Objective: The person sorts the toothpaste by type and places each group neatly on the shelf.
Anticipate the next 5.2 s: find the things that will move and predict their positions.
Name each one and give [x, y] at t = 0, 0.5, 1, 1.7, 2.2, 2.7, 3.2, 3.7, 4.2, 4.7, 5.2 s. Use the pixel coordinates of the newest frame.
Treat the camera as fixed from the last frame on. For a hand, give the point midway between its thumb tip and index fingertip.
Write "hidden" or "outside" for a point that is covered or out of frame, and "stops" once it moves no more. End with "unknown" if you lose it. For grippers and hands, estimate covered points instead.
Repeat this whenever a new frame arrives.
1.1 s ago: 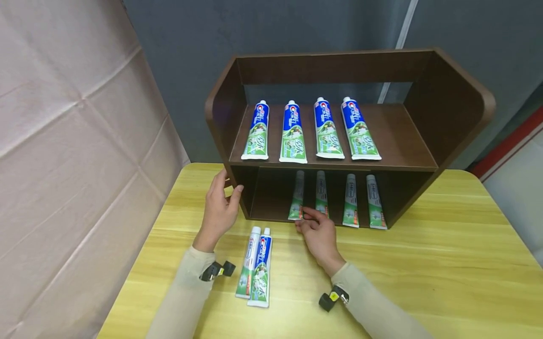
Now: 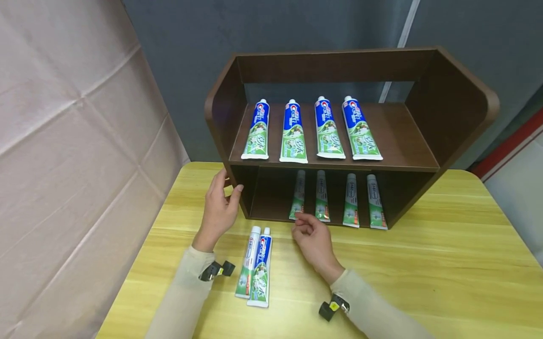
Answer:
large blue and green toothpaste tube: [261, 268] [261, 268] [261, 268] [262, 269] [263, 269] [262, 269] [268, 268] [279, 266] [286, 267] [296, 266] [315, 254]
right hand: [293, 223] [279, 233] [264, 244] [260, 252] [261, 254] [260, 255] [264, 256] [276, 252] [283, 251] [294, 250] [312, 234]

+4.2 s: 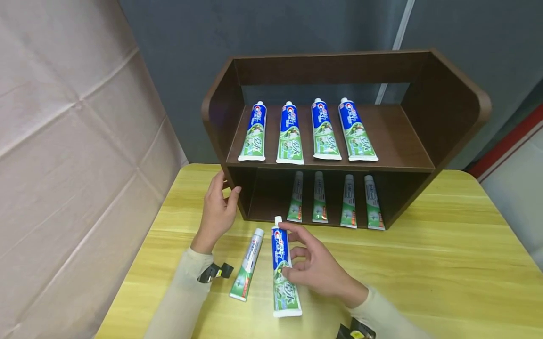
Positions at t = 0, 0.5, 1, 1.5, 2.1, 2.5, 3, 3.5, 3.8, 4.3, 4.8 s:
large blue and green toothpaste tube: [283, 267] [293, 266] [312, 254] [333, 233] [369, 200] [391, 179] [398, 139] [398, 124] [393, 124] [390, 126] [385, 131]
right hand: [281, 252] [290, 250] [309, 234] [333, 209] [373, 176] [396, 152] [404, 115] [403, 96] [398, 95] [395, 102] [394, 103]

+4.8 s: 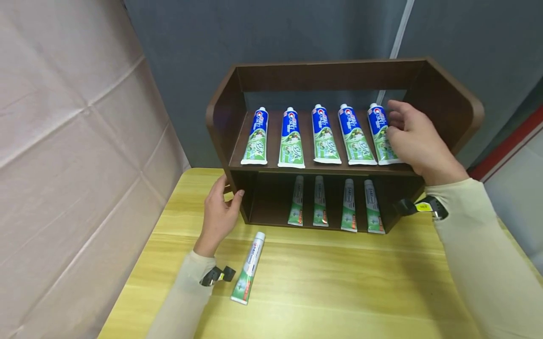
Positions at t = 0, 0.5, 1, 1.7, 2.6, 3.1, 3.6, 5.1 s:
right hand: [392, 109] [394, 105] [399, 106] [383, 131] [348, 181] [315, 208] [287, 231] [249, 263]

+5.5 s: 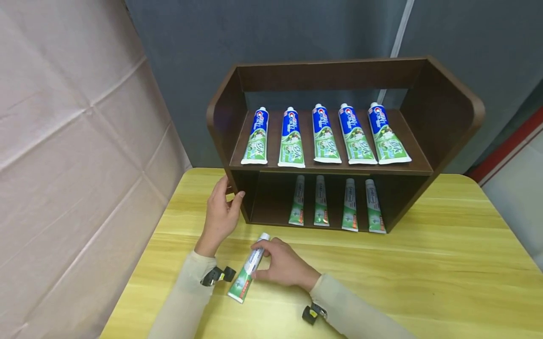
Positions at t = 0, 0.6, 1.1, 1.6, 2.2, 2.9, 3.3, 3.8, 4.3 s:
slim white and green toothpaste tube: [249, 268] [251, 268] [254, 269] [261, 265] [261, 265] [261, 266] [267, 257] [270, 240] [268, 223]
right hand: [250, 265] [242, 274] [243, 284] [250, 277] [254, 270] [263, 276] [268, 271] [270, 258] [266, 239]

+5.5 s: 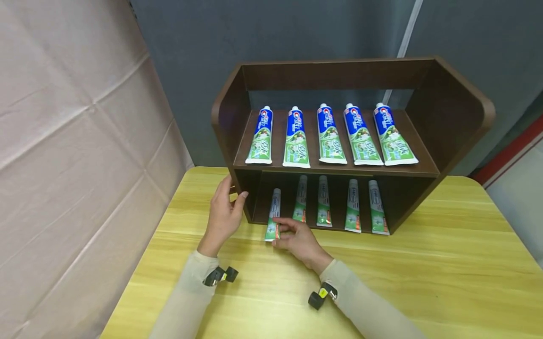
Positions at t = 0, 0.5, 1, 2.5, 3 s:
slim white and green toothpaste tube: [274, 216] [273, 208] [272, 200] stops
right hand: [272, 234] [271, 226] [271, 219] [271, 220] [277, 219]

